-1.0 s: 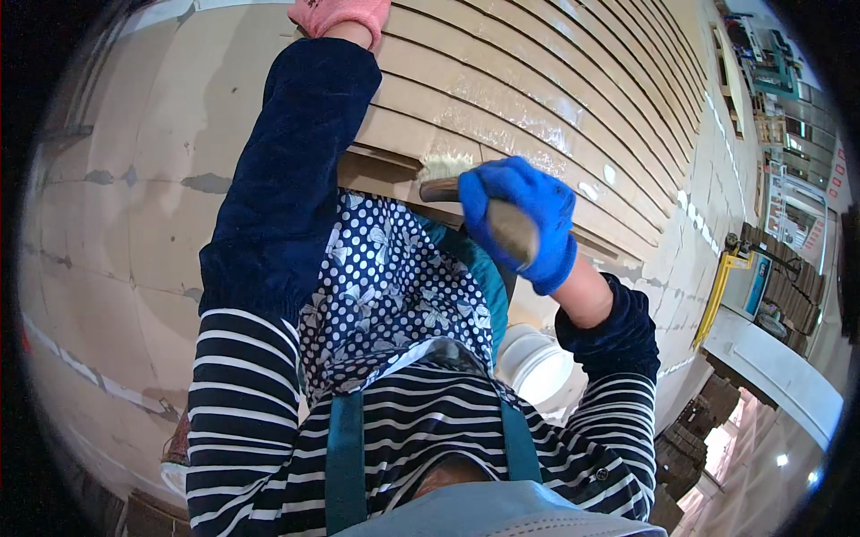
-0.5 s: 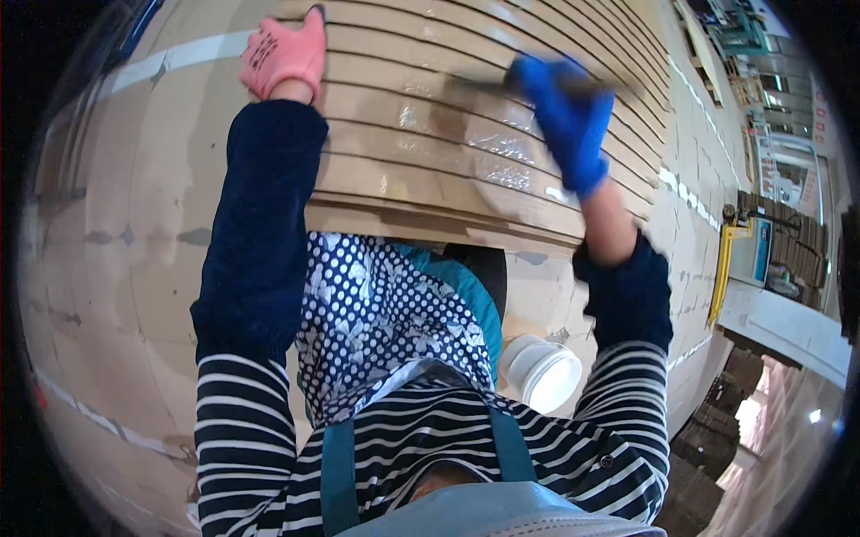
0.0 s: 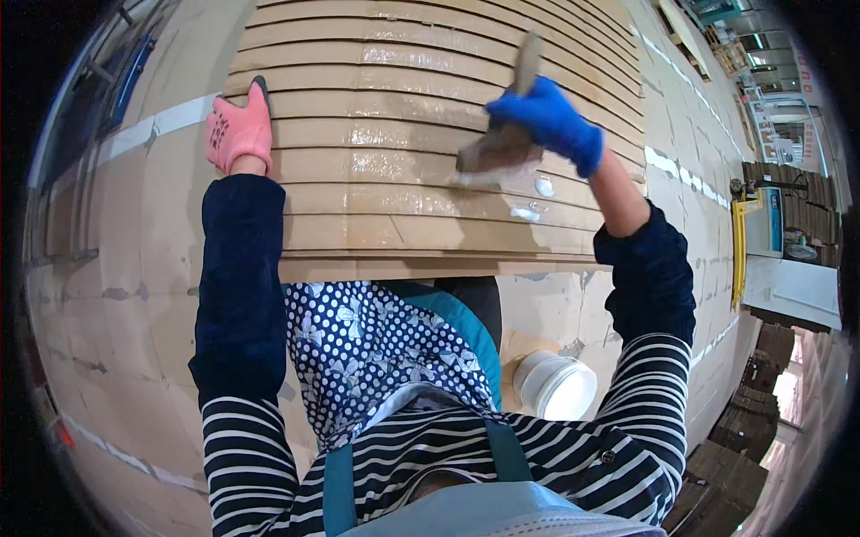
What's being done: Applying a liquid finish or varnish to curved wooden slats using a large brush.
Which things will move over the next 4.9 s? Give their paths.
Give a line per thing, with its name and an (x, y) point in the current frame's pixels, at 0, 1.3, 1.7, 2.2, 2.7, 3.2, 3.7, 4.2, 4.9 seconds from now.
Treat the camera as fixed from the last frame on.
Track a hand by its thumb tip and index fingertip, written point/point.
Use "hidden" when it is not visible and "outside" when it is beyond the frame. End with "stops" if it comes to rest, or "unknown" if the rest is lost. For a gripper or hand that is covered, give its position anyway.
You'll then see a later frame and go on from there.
wide wooden-handled brush: (512, 124) (612, 120) (584, 196) (606, 175) (578, 170) (607, 129) (609, 87) (606, 96) (557, 18)
right hand: (493, 108)/(498, 115) (613, 103)/(607, 106) (587, 182)/(581, 185) (612, 157)/(606, 148) (575, 146)/(573, 152) (614, 115)/(605, 117) (629, 65)/(625, 79) (620, 79)/(615, 89) outside/(563, 7)

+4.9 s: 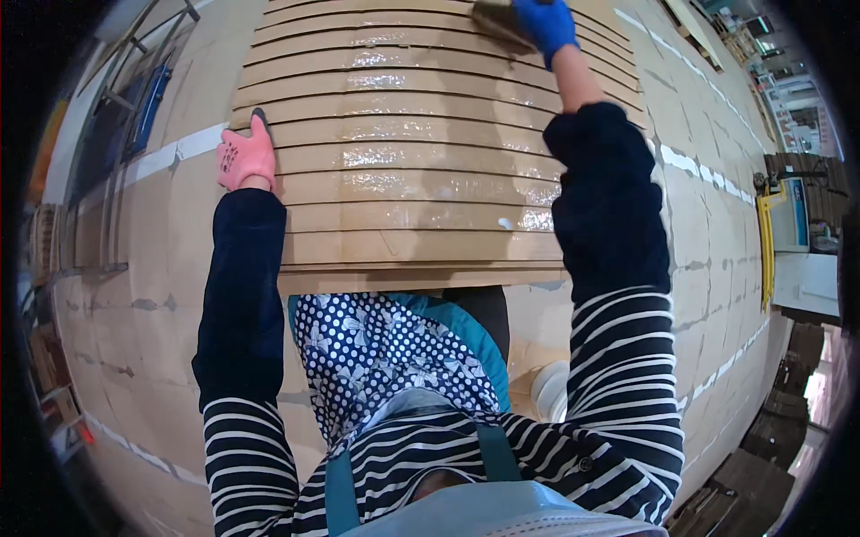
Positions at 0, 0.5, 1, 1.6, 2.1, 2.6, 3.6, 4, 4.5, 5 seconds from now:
wide wooden-handled brush: (516, 19) outside outside (375, 218) (395, 272) (475, 305) (592, 296) (591, 243) (554, 103) (580, 304)
left hand: (256, 114)/(230, 137) (260, 112)/(233, 136) (258, 121)/(230, 144) (251, 112)/(226, 135) (253, 112)/(228, 133) (251, 113)/(227, 134) (244, 109)/(221, 131) (241, 112)/(217, 130) (248, 115)/(224, 139) (233, 134)/(214, 124)
right hand: outside/(522, 6) outside outside (367, 206)/(378, 208) (389, 257)/(389, 258) (478, 290)/(483, 289) (596, 286)/(588, 281) (597, 251)/(599, 226) (569, 60)/(571, 64) (589, 294)/(584, 288)

